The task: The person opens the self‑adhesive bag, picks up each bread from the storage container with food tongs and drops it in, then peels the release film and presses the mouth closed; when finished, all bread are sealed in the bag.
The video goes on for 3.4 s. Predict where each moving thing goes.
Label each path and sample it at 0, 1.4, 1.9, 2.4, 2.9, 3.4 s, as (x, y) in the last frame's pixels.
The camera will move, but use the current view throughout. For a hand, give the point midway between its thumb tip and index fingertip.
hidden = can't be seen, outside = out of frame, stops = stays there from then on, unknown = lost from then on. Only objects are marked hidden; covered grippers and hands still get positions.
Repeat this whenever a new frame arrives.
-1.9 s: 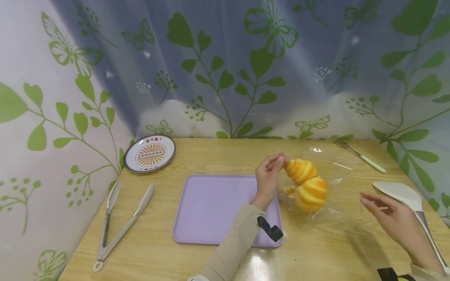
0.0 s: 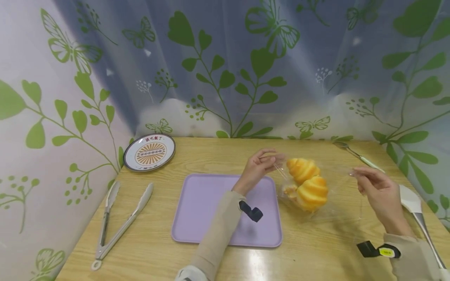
clear plastic bag of bread: (311, 187) (306, 187) (303, 190) (306, 189) (306, 189) (311, 213)
left hand: (274, 156) (275, 156) (282, 160) (278, 161) (278, 163) (282, 167)
right hand: (346, 170) (332, 164) (301, 163) (333, 170) (331, 169) (334, 174)

